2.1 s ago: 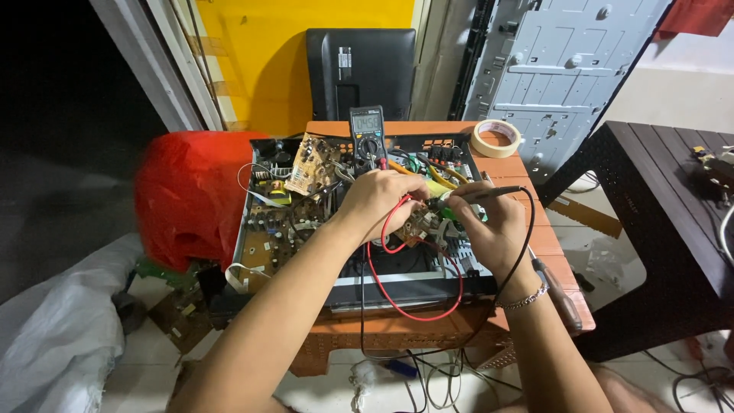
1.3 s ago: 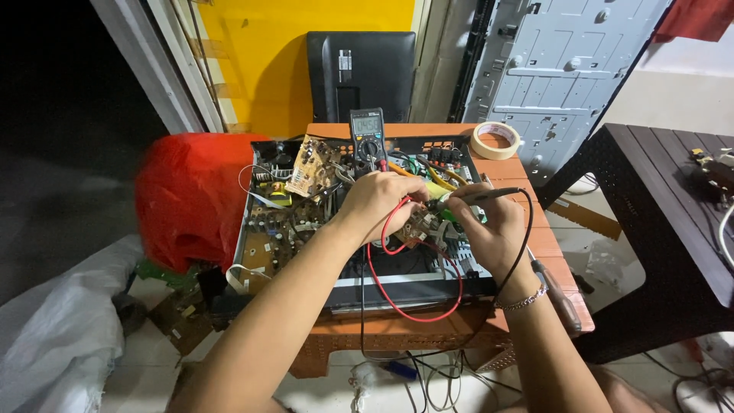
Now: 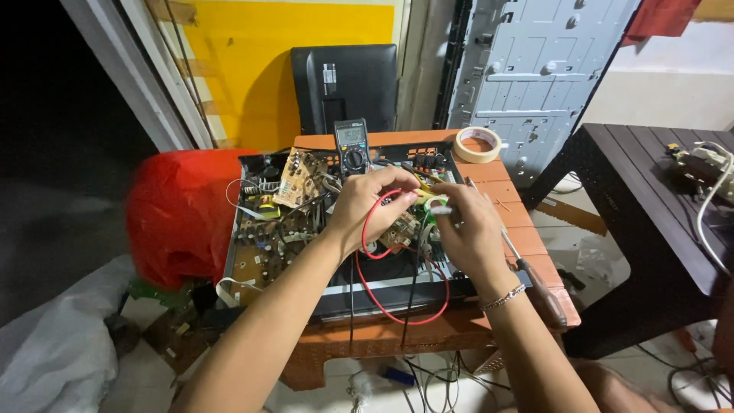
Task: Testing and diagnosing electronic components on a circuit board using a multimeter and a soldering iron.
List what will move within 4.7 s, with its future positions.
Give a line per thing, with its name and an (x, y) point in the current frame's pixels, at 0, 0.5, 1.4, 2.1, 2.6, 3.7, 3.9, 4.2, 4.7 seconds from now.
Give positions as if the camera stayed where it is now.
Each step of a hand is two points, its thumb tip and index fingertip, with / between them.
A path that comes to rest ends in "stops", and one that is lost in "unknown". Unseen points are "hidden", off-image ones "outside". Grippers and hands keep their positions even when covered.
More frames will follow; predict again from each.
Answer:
red multimeter probe: (396, 193) (394, 186) (375, 163) (371, 171) (367, 202) (356, 198) (357, 197) (363, 219) (370, 225)
black multimeter probe: (434, 197) (448, 195) (472, 208) (467, 173) (464, 163) (398, 208) (409, 203) (451, 177) (449, 178)
small white strip: (442, 211) (458, 214) hidden hidden hidden hidden (423, 198) hidden hidden
left hand: (413, 198)/(419, 188) (407, 183)/(414, 185) (382, 159)/(382, 157) (379, 173)/(383, 170) (372, 202)/(381, 199) (362, 202)/(367, 196) (363, 199)/(370, 196) (372, 212)/(377, 213) (379, 226)/(379, 224)
right hand: (432, 204)/(430, 188) (446, 193)/(444, 192) (447, 184)/(447, 172) (430, 163)/(428, 153) (427, 160)/(420, 158) (383, 226)/(375, 187) (389, 191)/(382, 160) (417, 169)/(417, 148) (411, 199)/(408, 196)

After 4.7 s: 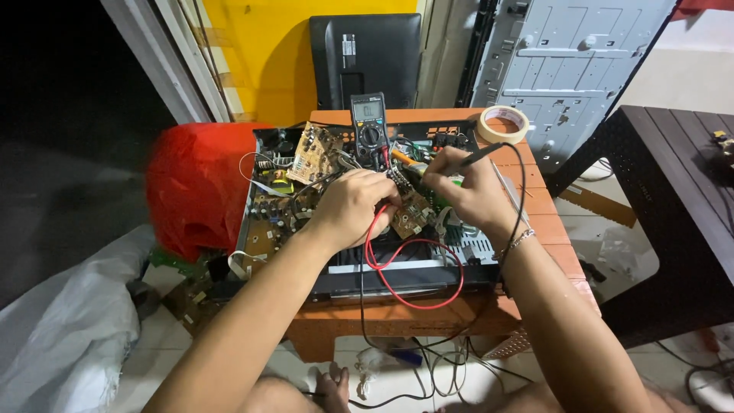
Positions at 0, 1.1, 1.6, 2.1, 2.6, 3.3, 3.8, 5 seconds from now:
black multimeter probe: (470, 159) (456, 166) stops

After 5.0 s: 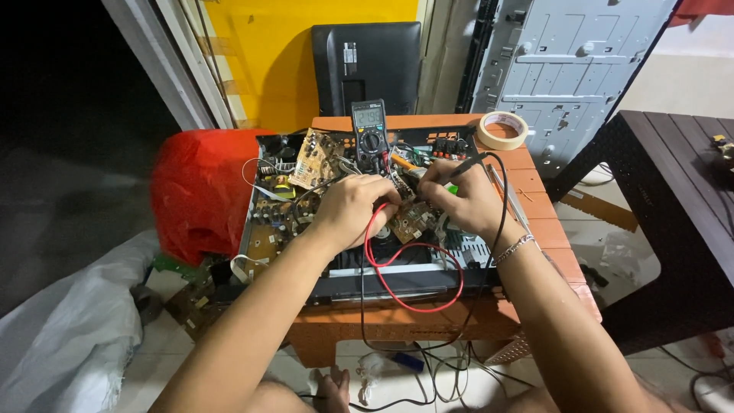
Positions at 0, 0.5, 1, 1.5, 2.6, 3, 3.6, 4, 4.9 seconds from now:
red multimeter probe: (382, 208) (382, 209) (382, 209) (385, 201) (390, 196) stops
black multimeter probe: (459, 170) (459, 170) (461, 172) (478, 169) (483, 163) (474, 170) (449, 189) stops
left hand: (389, 208)/(392, 208) (392, 209)/(392, 208) (393, 207)/(392, 207) (393, 200)/(398, 199) (405, 201)/(397, 201) stops
right hand: (424, 190)/(423, 195) (422, 192)/(424, 197) (421, 195)/(424, 200) (434, 182)/(433, 187) (438, 176)/(432, 181) (430, 185)/(429, 189) (414, 206)/(416, 203) stops

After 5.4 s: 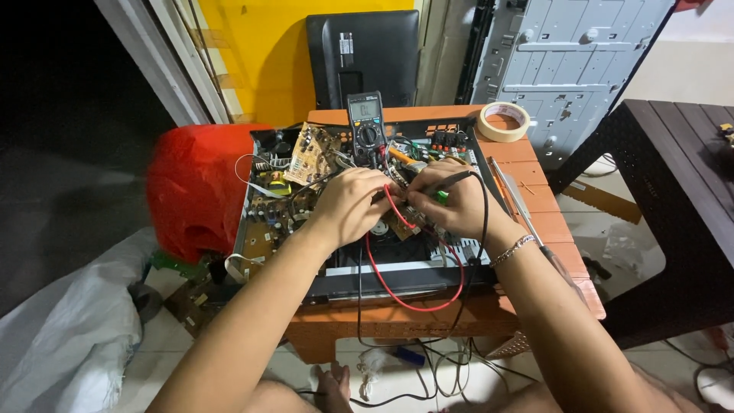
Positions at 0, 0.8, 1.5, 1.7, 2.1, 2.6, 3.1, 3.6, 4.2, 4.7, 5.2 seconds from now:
black multimeter probe: (446, 181) (447, 180) (464, 173) (462, 172) (459, 174) (447, 180) (445, 181) (446, 181) (446, 183) (446, 182) (454, 176)
right hand: (411, 195)/(415, 199) (411, 198)/(416, 199) (427, 187)/(427, 189) (426, 188)/(426, 191) (422, 189)/(424, 194) (413, 197)/(415, 197) (411, 198)/(414, 198) (411, 199)/(412, 199) (412, 198)/(413, 199) (413, 198)/(413, 198) (416, 192)/(415, 191)

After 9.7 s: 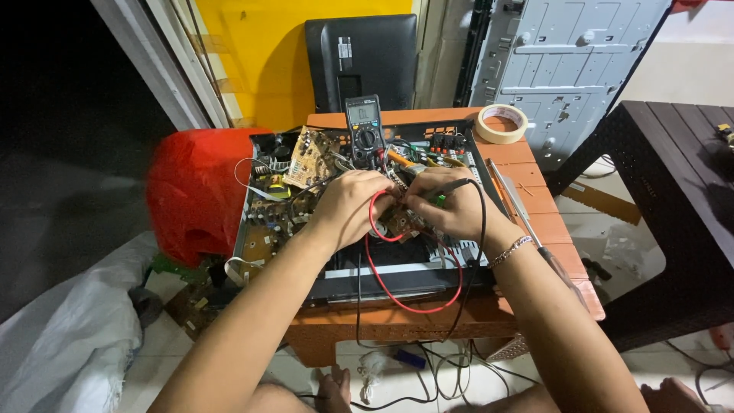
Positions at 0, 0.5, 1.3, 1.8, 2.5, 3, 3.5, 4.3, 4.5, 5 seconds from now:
red multimeter probe: (380, 193) (380, 193) (373, 188) (371, 190) (314, 321) (314, 321) (314, 321) (314, 321) (314, 321) hidden
black multimeter probe: (444, 187) (444, 187) (433, 198) (415, 203) stops
small white strip: hidden hidden hidden (544, 129) (512, 198) (528, 200) (536, 200) (533, 201) (535, 196) hidden
left hand: (393, 198)/(396, 196) (394, 199)/(396, 196) (392, 183)/(398, 180) (388, 188)/(395, 184) unknown
right hand: (410, 204)/(412, 205) (410, 204)/(414, 205) (438, 163)/(426, 140) (537, 154)/(537, 136) (520, 199)/(530, 194) (524, 199)/(535, 190) (533, 198)/(546, 185) (539, 189)/(554, 168) (537, 192)/(548, 179) (544, 188)/(545, 192)

